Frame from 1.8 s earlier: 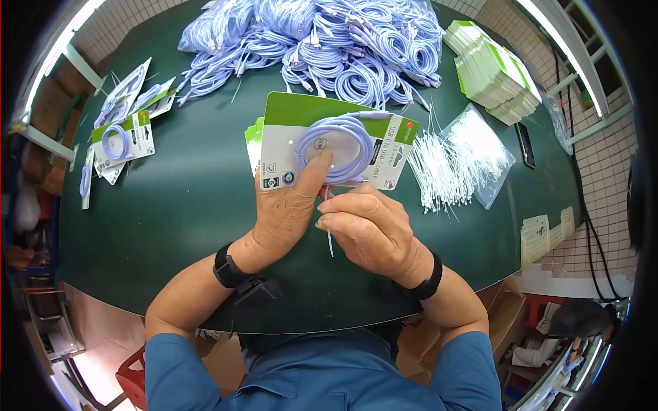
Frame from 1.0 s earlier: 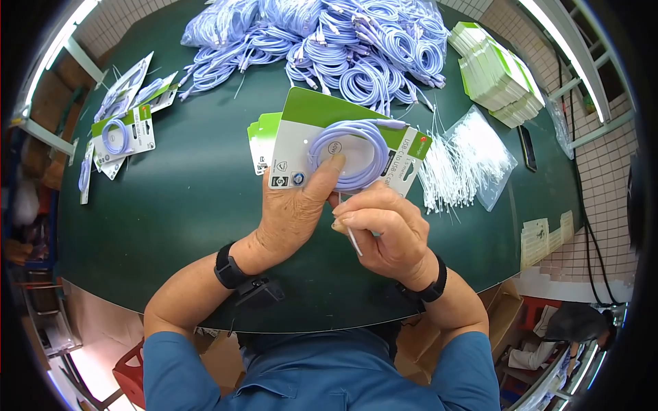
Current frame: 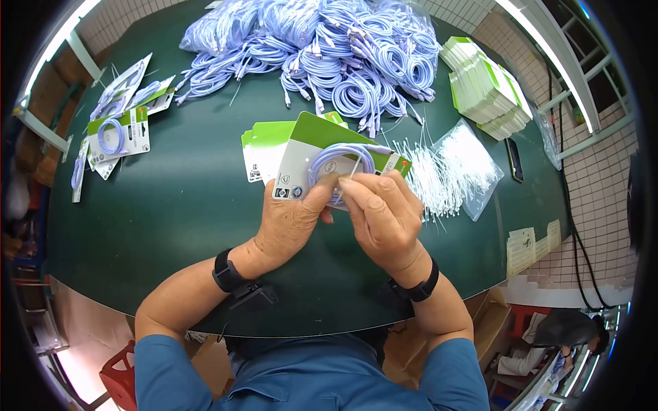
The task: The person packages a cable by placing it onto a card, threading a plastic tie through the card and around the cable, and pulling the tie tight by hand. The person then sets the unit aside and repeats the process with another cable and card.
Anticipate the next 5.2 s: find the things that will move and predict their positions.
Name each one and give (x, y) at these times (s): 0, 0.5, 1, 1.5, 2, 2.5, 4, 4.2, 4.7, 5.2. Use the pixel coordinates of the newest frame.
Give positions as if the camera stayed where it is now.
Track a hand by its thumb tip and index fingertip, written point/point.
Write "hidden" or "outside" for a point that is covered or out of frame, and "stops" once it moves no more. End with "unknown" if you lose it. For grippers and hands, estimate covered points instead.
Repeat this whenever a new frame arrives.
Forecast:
green and white packaging card: (337, 162) (337, 160) (333, 156) (333, 156) (332, 158) (332, 159) (363, 187) (362, 197) (364, 207) (363, 209)
coiled lavender cable: (341, 173) (342, 172) (341, 169) (341, 170) (341, 170) (341, 171) (352, 193) (353, 202) (357, 213) (354, 213)
white zip tie: (342, 187) (340, 204) (341, 210) (341, 212) (338, 215) (339, 212) (339, 224) (350, 235) (344, 241) hidden
left hand: (335, 178)/(336, 170) (334, 175)/(333, 170) (334, 174)/(334, 169) (334, 180)/(335, 171) (334, 184)/(338, 170) (335, 182)/(338, 172) (345, 194)/(343, 170) (345, 203)/(343, 181) (351, 214)/(347, 190) (350, 214)/(347, 194)
right hand: (351, 191)/(348, 182) (348, 218)/(339, 216) (345, 214)/(347, 211) (346, 207)/(347, 205) (343, 207)/(345, 207) (350, 200)/(349, 197) (395, 178)/(382, 160) (420, 232)/(382, 181) (380, 220)/(354, 184) (366, 181)/(352, 189)

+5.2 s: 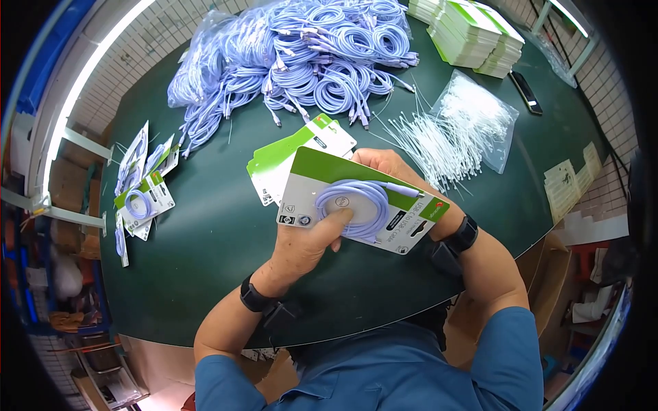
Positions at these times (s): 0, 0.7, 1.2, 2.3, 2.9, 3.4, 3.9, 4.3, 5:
green and white packaging card: (360, 202) (340, 183) (343, 182) (338, 205) (346, 208) (364, 218) (360, 219) (369, 223) (368, 225)
coiled lavender cable: (352, 210) (334, 191) (339, 189) (338, 212) (344, 214) (358, 226) (354, 227) (362, 231) (361, 231)
white zip tie: hidden hidden hidden (331, 188) (336, 190) (349, 199) (346, 200) (355, 203) (354, 205)
left hand: (346, 212)/(341, 193) (339, 195)/(328, 171) (303, 202)/(268, 165) (322, 213)/(324, 205) (327, 212)/(330, 204) (338, 229)/(340, 220) (337, 225)/(337, 222) (342, 233)/(345, 226) (343, 230)/(343, 228)
right hand: (347, 177)/(344, 187) (374, 150)/(370, 148) (379, 177)/(373, 160) (355, 203)/(361, 191) (362, 204)/(367, 192) (412, 152)/(418, 147) (410, 154)/(418, 151) (415, 134)/(418, 129) (381, 159)/(371, 154)

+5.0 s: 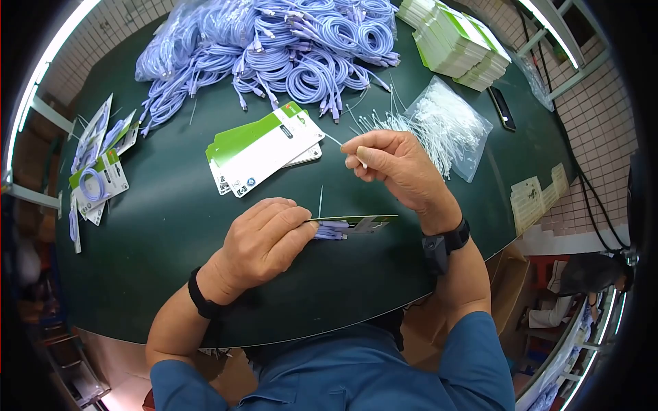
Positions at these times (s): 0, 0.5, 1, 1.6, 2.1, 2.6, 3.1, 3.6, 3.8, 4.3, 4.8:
green and white packaging card: (334, 224) (339, 231) (340, 236) (340, 233) (336, 230) (334, 227) (328, 224) (317, 227) (318, 229) stops
coiled lavender cable: (326, 230) (333, 237) (335, 241) (335, 239) (332, 236) (334, 234) (312, 236) (309, 229) (309, 230) (313, 236) (312, 235)
white zip tie: (321, 201) (326, 208) (330, 218) (333, 207) hidden hidden hidden hidden hidden hidden hidden
white zip tie: (341, 145) (351, 175) (334, 187) (330, 190) (327, 235) (331, 251) (318, 206) (300, 175) (297, 173) (310, 187) (310, 191)
left hand: (306, 228)/(308, 226) (312, 237)/(315, 232) (316, 240)/(319, 234) (316, 238)/(318, 232) (313, 231)/(315, 230) (313, 234)/(316, 231) (301, 229)/(307, 220) (296, 218)/(300, 206) (294, 220)/(300, 208) (305, 223)/(304, 211) (301, 219)/(298, 209)
right hand: (353, 155)/(343, 149) (351, 148)/(343, 141) (333, 156)/(330, 156) (328, 165)/(325, 166) (323, 198)/(318, 198) (325, 201)/(319, 204) (340, 173)/(333, 169) (322, 213)/(313, 196) (323, 215)/(312, 195) (313, 204)/(309, 191) (304, 200)/(313, 193)

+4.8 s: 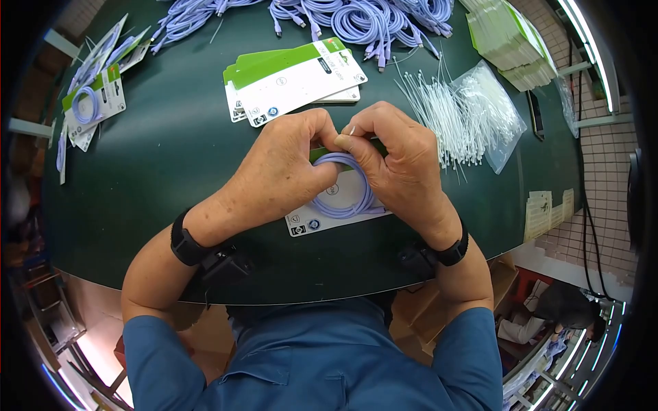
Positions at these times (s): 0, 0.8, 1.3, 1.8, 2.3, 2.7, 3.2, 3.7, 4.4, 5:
green and white packaging card: (350, 186) (350, 189) (351, 191) (345, 182) (343, 182) (337, 175) (332, 172) (331, 173) (339, 180) (361, 185)
coiled lavender cable: (340, 186) (341, 191) (342, 193) (335, 184) (331, 185) (328, 178) (322, 176) (321, 177) (327, 181) (335, 192)
white zip tie: (351, 134) (349, 142) (351, 141) (362, 160) (351, 190) (350, 162) (344, 161) (342, 160) (338, 159) (338, 169)
left hand: (331, 164)/(329, 152) (330, 173)/(331, 162) (332, 176)/(333, 164) (332, 163)/(342, 148) (325, 168)/(341, 154) (313, 162)/(334, 149) (310, 157)/(330, 145) (310, 162)/(329, 147) (317, 165)/(334, 152) (314, 169)/(345, 153)
right hand: (341, 142)/(355, 136) (349, 130)/(361, 130) (348, 127)/(362, 126) (353, 159)/(341, 144) (358, 191)/(345, 180) (359, 174)/(358, 170) (347, 177)/(360, 181) (346, 176)/(356, 179) (346, 178)/(341, 174) (364, 145)/(361, 124)

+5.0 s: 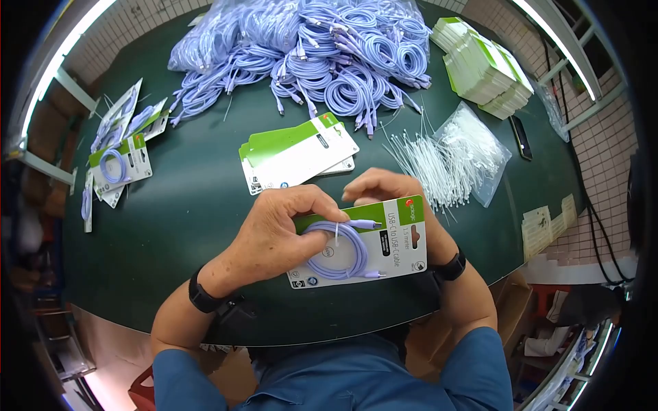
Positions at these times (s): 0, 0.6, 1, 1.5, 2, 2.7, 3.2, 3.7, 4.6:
green and white packaging card: (356, 242) (356, 244) (353, 249) (362, 257) (351, 209) (338, 182) (327, 193) (326, 192) (344, 219)
coiled lavender cable: (336, 250) (335, 252) (339, 254) (352, 260) (331, 223) (329, 203) (327, 215) (327, 214) (342, 233)
white zip tie: (337, 232) (335, 232) (353, 212) (346, 222) hidden hidden hidden hidden hidden
left hand: (320, 234)/(341, 220) (320, 236)/(340, 224) (323, 246)/(354, 228) (340, 266)/(351, 247) (325, 218)/(330, 198) (311, 186)/(312, 179) (331, 204)/(332, 177) (335, 201)/(332, 177) (333, 224)/(331, 159)
right hand: (357, 210)/(354, 194) (353, 252)/(352, 232) (363, 205)/(366, 205) (361, 210)/(363, 210) (384, 162)/(375, 161) (350, 195)/(336, 182) (342, 203)/(326, 188) (343, 201)/(329, 190) (359, 225)/(359, 186)

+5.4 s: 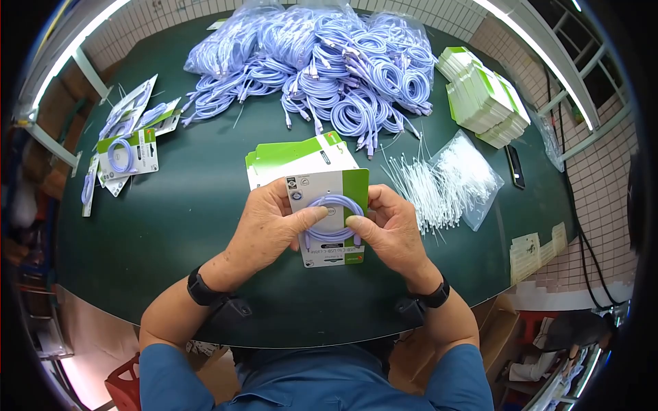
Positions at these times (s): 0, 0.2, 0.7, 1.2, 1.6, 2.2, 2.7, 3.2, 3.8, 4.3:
green and white packaging card: (330, 219) (334, 224) (338, 222) (308, 170) (299, 178) (314, 185) (322, 194) (313, 185) (306, 184) (307, 187)
coiled lavender cable: (333, 219) (338, 225) (343, 226) (314, 181) (314, 180) hidden hidden hidden hidden hidden
white zip tie: hidden hidden hidden hidden hidden hidden (404, 189) (391, 205) (375, 262) (367, 252)
left hand: (321, 212)/(322, 194) (329, 215)/(330, 195) (332, 220)/(335, 199) (286, 174)/(295, 156) (303, 195)/(305, 172) (316, 204)/(318, 182) (327, 219)/(334, 202) (320, 213)/(319, 202) (318, 220)/(305, 211) (319, 223)/(308, 215)
right hand: (347, 222)/(348, 201) (353, 219)/(349, 198) (355, 215)/(346, 202) (403, 189)/(409, 187) (400, 189)/(406, 191) (412, 176)/(416, 171) (405, 172)/(405, 168) (386, 191)/(381, 183) (348, 250)/(354, 244) (343, 249)/(345, 239)

